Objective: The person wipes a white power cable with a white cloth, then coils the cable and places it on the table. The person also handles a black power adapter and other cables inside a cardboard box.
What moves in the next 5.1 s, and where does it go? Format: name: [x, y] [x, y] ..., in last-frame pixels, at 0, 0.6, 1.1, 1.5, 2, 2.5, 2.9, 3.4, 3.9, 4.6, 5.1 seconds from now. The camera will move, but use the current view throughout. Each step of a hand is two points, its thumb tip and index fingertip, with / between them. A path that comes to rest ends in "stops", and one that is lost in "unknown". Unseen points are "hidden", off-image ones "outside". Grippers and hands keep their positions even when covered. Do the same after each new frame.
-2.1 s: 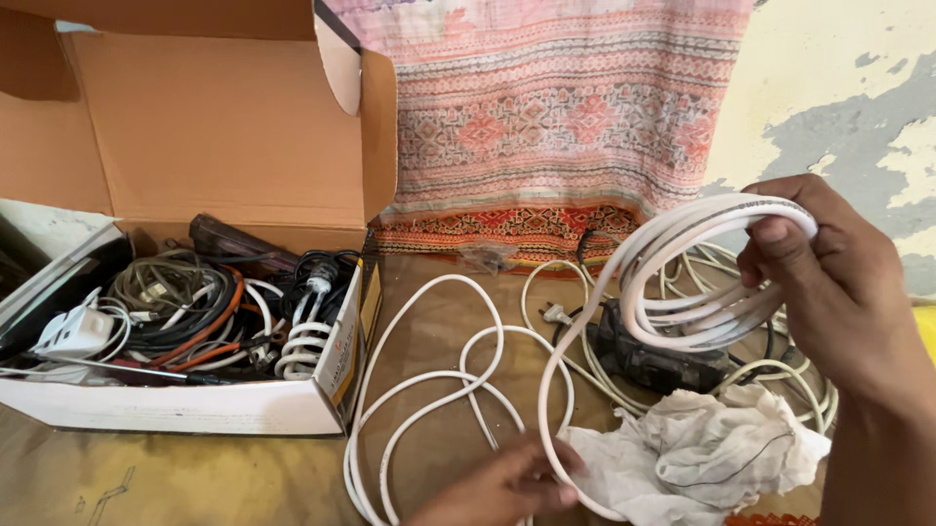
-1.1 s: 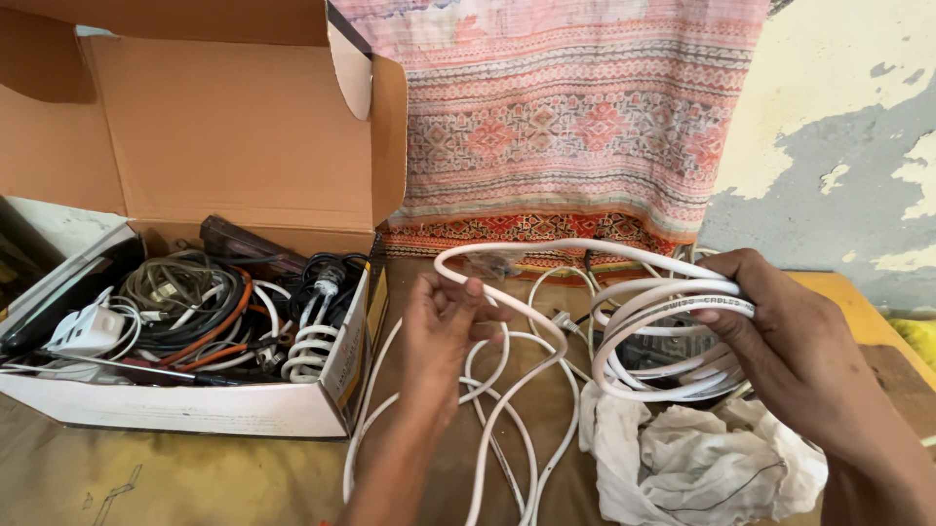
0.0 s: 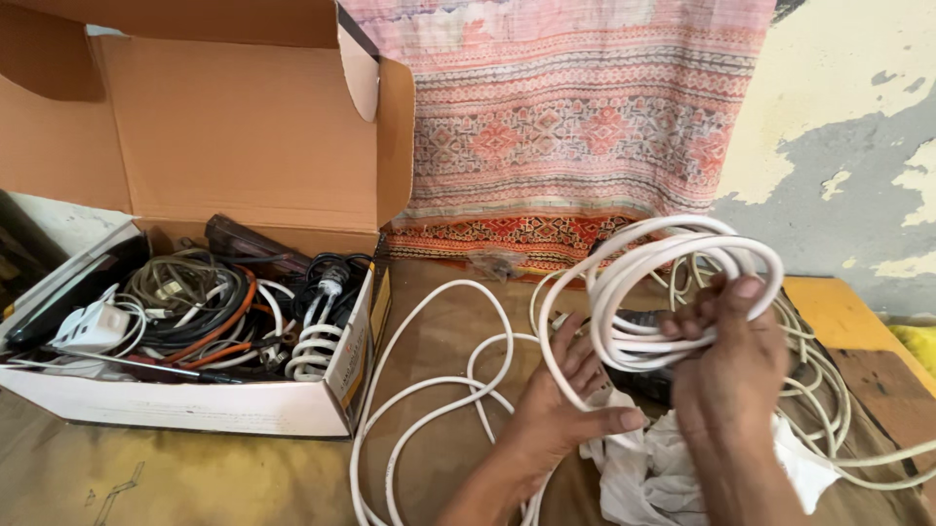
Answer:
white power cable: [673, 295] [580, 313] [628, 361] [664, 348] [676, 316] [602, 345] [592, 347] [603, 349] [571, 354] [581, 391] [550, 375]
left hand: [634, 420]/[583, 314] [553, 311]/[558, 316] [635, 351]/[606, 280] [550, 351]/[530, 319] [540, 414]/[564, 430] [632, 408]/[613, 340] [567, 348]/[590, 336] [569, 356]/[569, 363] [536, 342]/[551, 333] [555, 381]/[565, 373] [510, 351]/[519, 344]
right hand: [758, 280]/[713, 287] [626, 336]/[604, 313] [637, 354]/[633, 320] [708, 305]/[703, 307] [723, 293]/[744, 276] [641, 346]/[641, 300] [604, 358]/[625, 310] [610, 352]/[629, 320] [554, 421]/[569, 358] [620, 350]/[620, 313] [604, 395]/[592, 371]

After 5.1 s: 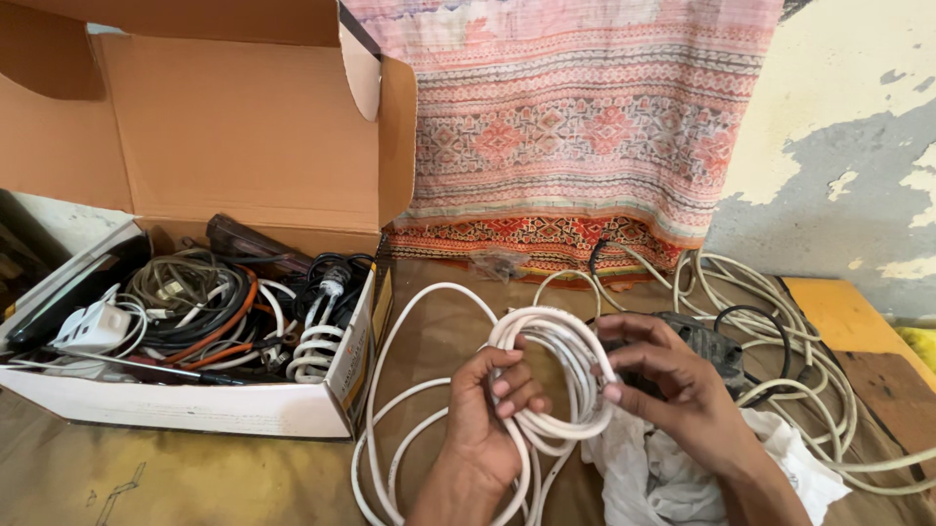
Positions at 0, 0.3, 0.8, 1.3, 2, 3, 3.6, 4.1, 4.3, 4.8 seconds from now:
white power cable: [551, 376] [534, 356] [550, 380] [575, 382] [578, 374] [641, 396] [679, 339] [657, 334] [629, 391] [657, 413]
left hand: [512, 352]/[520, 344] [505, 338]/[515, 340] [501, 349]/[524, 359] [499, 351]/[538, 352] [552, 342]/[529, 310] [570, 351]/[561, 314] [568, 481]/[552, 433] [608, 465]/[596, 444] [639, 405]/[605, 358] [535, 287]/[505, 294]
right hand: [606, 396]/[594, 372] [579, 410]/[579, 372] [614, 375]/[609, 331] [596, 370]/[596, 349] [609, 349]/[604, 326] [710, 489]/[679, 443] [739, 327]/[726, 327] [669, 363]/[638, 351] [696, 388]/[610, 399] [771, 412]/[705, 435]

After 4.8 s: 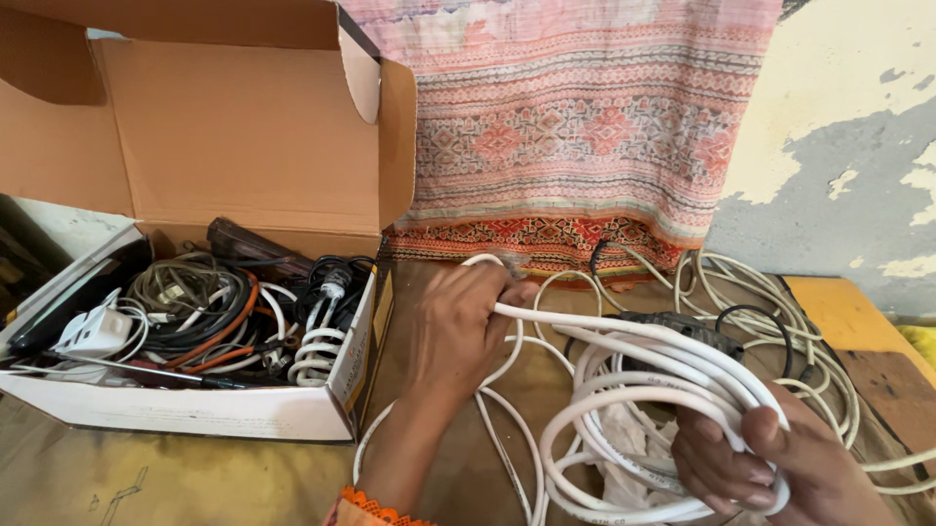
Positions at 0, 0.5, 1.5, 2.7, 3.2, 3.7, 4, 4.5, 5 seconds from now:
white power cable: [658, 415] [656, 366] [755, 192] [600, 390] [628, 400] [657, 387] [700, 350] [783, 334] [841, 327]
left hand: [535, 289]/[506, 296] [498, 296]/[497, 282] [626, 465]/[606, 458] [586, 367]/[541, 317] [538, 333]/[511, 337] [493, 363]/[468, 367] [508, 404]/[491, 410] [590, 483]/[574, 436] [578, 476]/[567, 442]
right hand: [772, 414]/[707, 437] [802, 317]/[724, 359] [767, 189]/[737, 200] [589, 451]/[582, 412] [671, 413]/[658, 433] [788, 331]/[729, 371] [884, 323]/[803, 347] outside/[878, 360] [897, 388]/[867, 365]

